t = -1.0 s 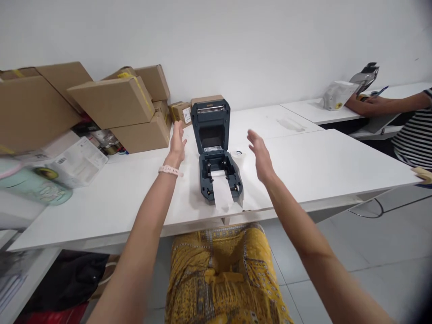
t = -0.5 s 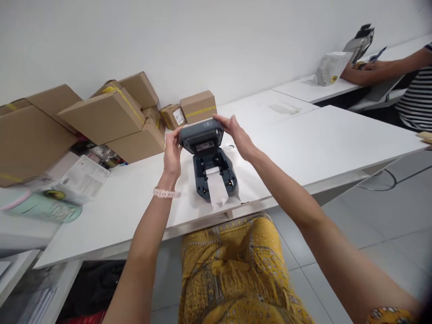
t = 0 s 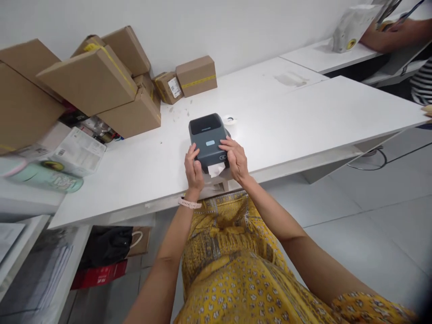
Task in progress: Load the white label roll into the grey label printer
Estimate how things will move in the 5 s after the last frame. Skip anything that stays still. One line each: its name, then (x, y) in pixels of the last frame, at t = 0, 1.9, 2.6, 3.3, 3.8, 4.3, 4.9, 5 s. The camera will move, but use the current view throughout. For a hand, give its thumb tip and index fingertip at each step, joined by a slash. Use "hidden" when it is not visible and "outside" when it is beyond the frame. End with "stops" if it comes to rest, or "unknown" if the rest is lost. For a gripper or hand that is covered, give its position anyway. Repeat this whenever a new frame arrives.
grey label printer with hinged lid: (209, 142) (205, 141) (202, 135) (202, 121) stops
right hand: (230, 151)/(217, 147) (205, 147)/(206, 148) (220, 140)/(215, 121) (203, 50)/(203, 43) (244, 102)/(242, 101) (242, 112)/(239, 117) (243, 114)/(242, 113) (245, 114)/(244, 114)

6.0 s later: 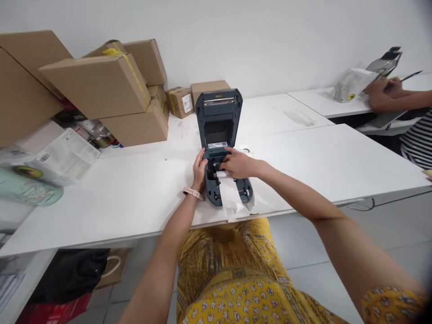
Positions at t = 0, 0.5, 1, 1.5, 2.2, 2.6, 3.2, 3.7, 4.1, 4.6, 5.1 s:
grey label printer with hinged lid: (221, 148) (221, 148) (221, 148) (221, 148) (221, 148) (221, 148) (221, 148) (221, 148) (227, 155) (226, 172) (227, 172)
large white label roll: (246, 151) (246, 151) (246, 151) (246, 151) (246, 153) (234, 153) (221, 167) (223, 166) (223, 166) hidden hidden
small thin paper roll: (223, 175) (224, 175) (271, 156) (261, 163) (258, 160) stops
left hand: (206, 160)/(205, 148) (216, 171)/(207, 151) (213, 173)/(209, 151) (211, 173)/(209, 152) (210, 173)/(206, 150) (212, 173)/(206, 151) (213, 173)/(208, 152) (215, 172)/(207, 152) (186, 153)/(189, 153) (218, 183)/(220, 172) (222, 188)/(201, 172)
right hand: (227, 171)/(221, 174) (226, 176)/(219, 175) (270, 164)/(264, 158) (259, 169)/(257, 164) (244, 161)/(244, 148) (236, 162)/(229, 147) (214, 176)/(211, 161) (251, 85)/(245, 76) (263, 136)/(242, 121) (248, 176)/(242, 178) (245, 179)/(249, 160)

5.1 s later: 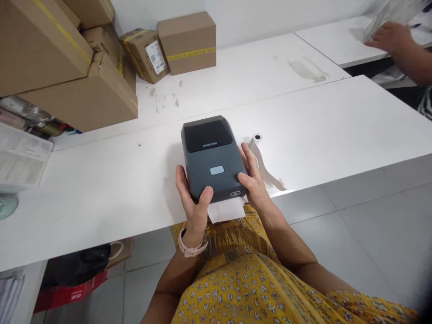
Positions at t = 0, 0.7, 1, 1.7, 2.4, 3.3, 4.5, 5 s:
grey label printer with hinged lid: (213, 159) (211, 161) (211, 161) (211, 161) (211, 161) (213, 163) (215, 154) (203, 127)
left hand: (207, 186)/(179, 166) (208, 194)/(180, 172) (213, 214)/(215, 229) (221, 209)/(220, 226) (221, 208)/(219, 229) (191, 198)/(184, 176) (173, 189)/(175, 158) (199, 159)/(182, 130)
right hand: (237, 173)/(241, 142) (237, 178)/(218, 169) (234, 182)/(219, 174) (228, 180)/(215, 175) (213, 188)/(215, 179) (243, 193)/(236, 164) (258, 173)/(245, 134) (215, 48)/(217, 21)

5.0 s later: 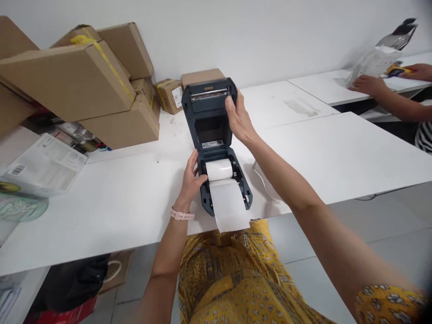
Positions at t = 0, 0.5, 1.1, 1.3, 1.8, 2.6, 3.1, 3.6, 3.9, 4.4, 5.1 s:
large white label roll: (219, 169) (219, 169) (218, 169) (225, 164) (251, 133) (246, 143) stops
small thin paper roll: (257, 166) (257, 166) hidden hidden hidden (259, 162) (221, 168) (223, 173) (219, 177) stops
right hand: (228, 98)/(229, 82) (231, 125)/(235, 101) (221, 181)/(205, 163) (233, 178)/(210, 152) (249, 141)/(248, 121) (257, 168)/(253, 159) (220, 177)/(213, 167) (216, 179)/(215, 175) (218, 184)/(211, 183) (227, 202)/(217, 195) (230, 210)/(217, 202)

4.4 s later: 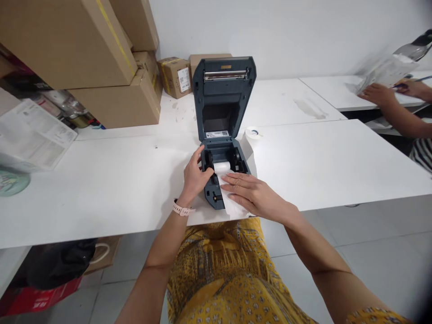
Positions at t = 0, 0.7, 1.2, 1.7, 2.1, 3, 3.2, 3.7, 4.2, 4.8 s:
grey label printer with hinged lid: (221, 140) (221, 140) (221, 140) (228, 140) (227, 169) (230, 166) (230, 166) (230, 166) (230, 166) (237, 152)
left hand: (209, 168)/(205, 145) (213, 167)/(206, 146) (227, 191)/(206, 161) (228, 204)/(195, 179) (218, 206)/(195, 179) (209, 212)/(212, 229) (236, 210)/(232, 233) (243, 208)/(238, 232) (202, 200)/(208, 194) (199, 157)/(190, 142)
right hand: (231, 196)/(220, 188) (233, 204)/(220, 195) (290, 136)/(283, 106) (297, 71)/(243, 84) (245, 182)/(230, 179) (248, 185)/(233, 180) (246, 184)/(232, 180) (244, 186)/(231, 180) (230, 195)/(228, 183) (268, 160)/(269, 117)

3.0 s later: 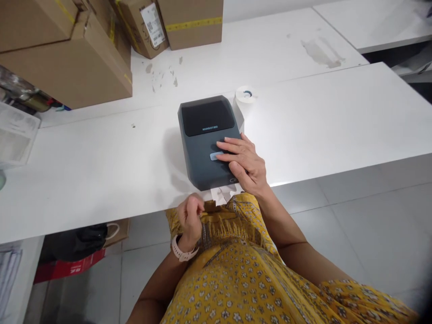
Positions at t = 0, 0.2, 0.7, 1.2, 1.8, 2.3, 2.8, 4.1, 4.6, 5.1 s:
grey label printer with hinged lid: (212, 142) (212, 142) (212, 142) (212, 142) (210, 125) (202, 106) stops
large white label roll: (246, 99) (246, 99) (246, 99) (246, 99) (246, 99) (246, 99) (246, 99) (246, 99) (246, 101) (234, 85)
small thin paper roll: (209, 145) (209, 145) (209, 145) (209, 145) (209, 145) (209, 145) (209, 145) (258, 133) stops
left hand: (194, 196)/(200, 212) (223, 191)/(221, 214) (229, 189)/(226, 212) (178, 187)/(185, 180) (169, 137)/(158, 117) (202, 145)/(183, 120) (203, 144)/(180, 118) (197, 144)/(175, 117) (193, 148)/(177, 117) (193, 149)/(179, 118)
right hand: (232, 164)/(215, 160) (231, 163)/(215, 160) (228, 166)/(214, 160) (212, 177)/(211, 163) (248, 132)/(249, 59) outside (202, 120)/(195, 125) (256, 140)/(254, 130) (245, 115)/(244, 92) (237, 104)/(225, 98)

